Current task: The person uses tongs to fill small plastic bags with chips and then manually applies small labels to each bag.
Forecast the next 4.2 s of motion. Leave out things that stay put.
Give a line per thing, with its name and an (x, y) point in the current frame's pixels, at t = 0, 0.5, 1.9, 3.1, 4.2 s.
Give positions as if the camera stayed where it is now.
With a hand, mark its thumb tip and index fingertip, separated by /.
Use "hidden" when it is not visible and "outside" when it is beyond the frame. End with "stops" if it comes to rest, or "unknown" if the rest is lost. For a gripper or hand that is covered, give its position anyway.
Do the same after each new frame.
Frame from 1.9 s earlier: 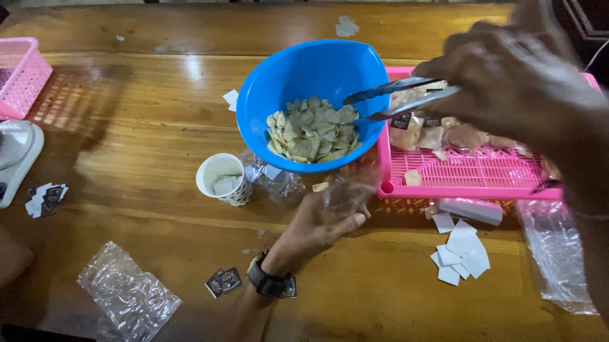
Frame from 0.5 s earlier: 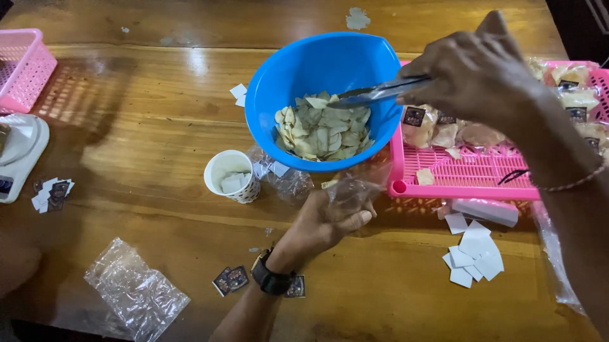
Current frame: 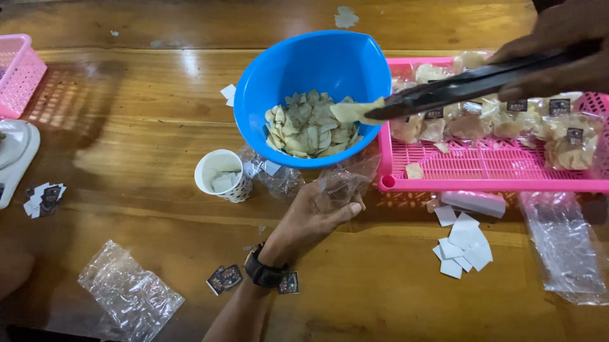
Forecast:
metal tongs: (481, 82) (509, 131) (434, 157) (383, 75) (359, 94)
small clear plastic bag: (343, 188) (361, 198) (357, 190) (347, 191) (347, 190)
left hand: (364, 205)/(373, 185) (367, 225)/(382, 196) (375, 217)/(385, 180) (363, 212)/(371, 181) (360, 212)/(367, 181)
right hand: (509, 97)/(485, 60) (604, 111)/(555, 93) (463, 166)/(429, 121) (379, 90)/(424, 87) (363, 92)/(381, 82)

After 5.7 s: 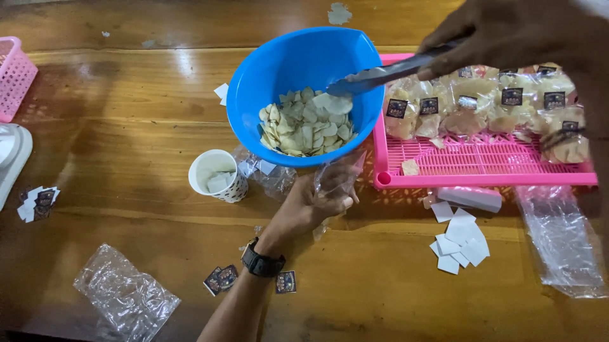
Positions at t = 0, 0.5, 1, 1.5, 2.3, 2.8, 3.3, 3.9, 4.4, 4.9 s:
metal tongs: (404, 68) (463, 102) (451, 138) (414, 163) (416, 78) (339, 83) (341, 90) (352, 89) (358, 88) (359, 89)
left hand: (354, 200)/(363, 171) (355, 207)/(365, 182) (356, 210)/(364, 201) (362, 213)/(374, 186) (361, 208)/(368, 177) (358, 215)/(369, 180) stops
right hand: (426, 74)/(423, 49) (484, 116)/(470, 98) (483, 150)/(451, 129) (461, 176)/(421, 140) (435, 93)/(432, 69) (342, 90)/(372, 71) (356, 88)/(361, 79) (354, 91)/(367, 68) (366, 89)/(378, 71) (362, 97)/(372, 76)

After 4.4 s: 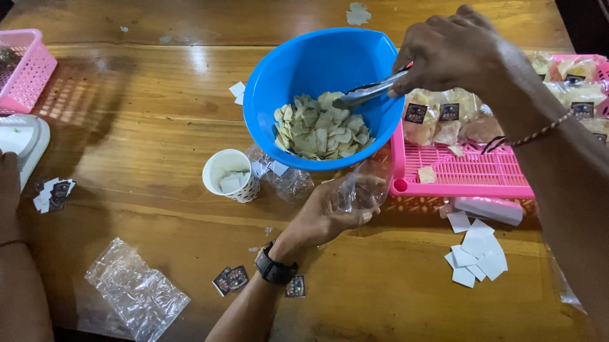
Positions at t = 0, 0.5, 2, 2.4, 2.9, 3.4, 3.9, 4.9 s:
metal tongs: (376, 89) (377, 91) (378, 91) (383, 89) (374, 97) (362, 91) (385, 86) (449, 163)
small clear plastic bag: (360, 190) (358, 192) (358, 190) (359, 189) (358, 189) (358, 190) (359, 188) (349, 201)
right hand: (385, 91)/(397, 73) (380, 99)/(390, 78) (386, 101)/(396, 77) (398, 95)/(408, 79) (382, 105)/(389, 84) (373, 102)/(378, 71) (405, 98)/(409, 75) (486, 180)/(460, 141)

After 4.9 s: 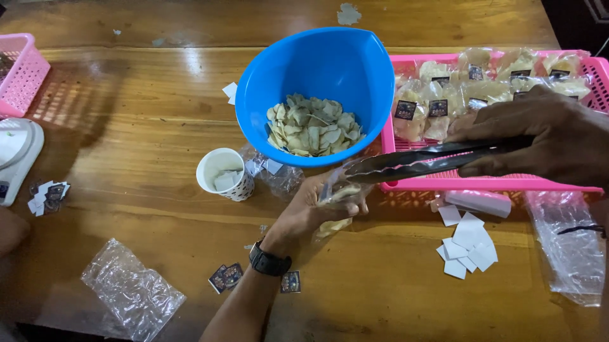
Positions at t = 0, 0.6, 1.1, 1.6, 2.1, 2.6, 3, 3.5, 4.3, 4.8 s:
metal tongs: (438, 159) (364, 170) (340, 164) (343, 159) (385, 101) (375, 65) (371, 92) (353, 101) (357, 97) (362, 89)
small clear plastic bag: (340, 198) (343, 201) (345, 207) (358, 202) (368, 190) (386, 185) (383, 187) (379, 187) (376, 186) (368, 188)
left hand: (359, 211)/(369, 187) (345, 205)/(370, 182) (361, 208)/(382, 198) (363, 213)/(369, 202) (376, 219)/(384, 192) (376, 224)/(377, 194) (374, 225)/(382, 188) (372, 222)/(380, 190) (370, 218)/(377, 187) (367, 217)/(377, 189)
right hand: (473, 175)/(447, 137) (394, 208)/(385, 162) (382, 185)/(382, 170) (383, 169)/(384, 162) (417, 152)/(421, 147) (393, 91)/(408, 87) (370, 109)/(388, 76) (358, 113)/(368, 89) (368, 100)/(379, 82) (371, 88)/(394, 78)

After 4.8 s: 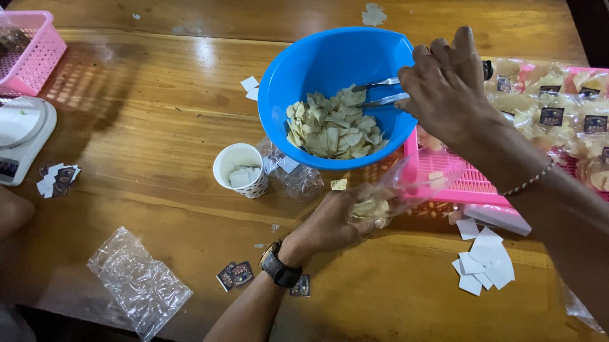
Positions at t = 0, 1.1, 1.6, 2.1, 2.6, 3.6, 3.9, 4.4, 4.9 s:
metal tongs: (385, 92) (381, 99) (371, 109) (380, 119) (367, 109) (474, 79) (521, 101) (499, 122) (489, 131)
small clear plastic bag: (390, 195) (387, 194) (389, 197) (387, 195) (387, 196) (374, 183) (374, 186) (371, 185) (373, 181)
left hand: (387, 224)/(399, 196) (381, 224)/(391, 194) (381, 227)/(390, 197) (380, 225)/(391, 197) (382, 223)/(394, 195) (383, 217)/(388, 192) (379, 216)/(385, 193) (382, 217)/(386, 191) (382, 216)/(382, 179)
right hand: (394, 92)/(419, 84) (380, 117)/(404, 105) (379, 125)/(394, 89) (390, 136)/(432, 125) (375, 116)/(384, 90) (498, 100)/(491, 58) (554, 128)/(525, 107) (521, 141)/(506, 105) (515, 157)/(492, 119)

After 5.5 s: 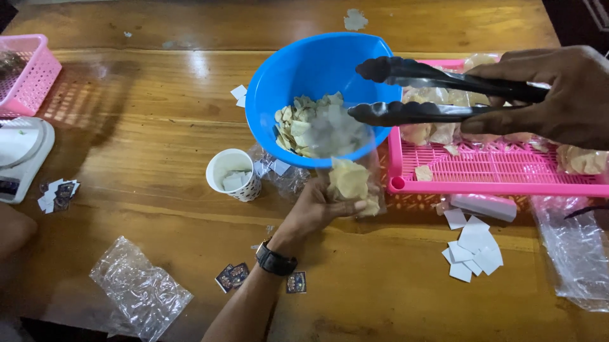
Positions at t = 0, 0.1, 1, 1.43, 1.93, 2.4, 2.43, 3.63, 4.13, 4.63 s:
metal tongs: (447, 95) (442, 98) (341, 108) (352, 107) (434, 79) hidden hidden (470, 101) (358, 113) (366, 105)
small clear plastic bag: (349, 171) (350, 174) (371, 189) (366, 184) (355, 176) (355, 176) (356, 177) (361, 177) (367, 183) (382, 187)
left hand: (364, 210)/(369, 188) (363, 214)/(369, 189) (364, 224)/(372, 208) (366, 218)/(373, 195) (364, 207)/(368, 183) (366, 206)/(368, 180) (365, 207)/(368, 179) (367, 215)/(374, 189) (372, 222)/(375, 205) (389, 231)/(397, 209)
right hand: (472, 134)/(460, 74) (467, 132)/(463, 78) (353, 121)/(357, 89) (365, 113)/(369, 93) (460, 95)/(454, 63) unknown

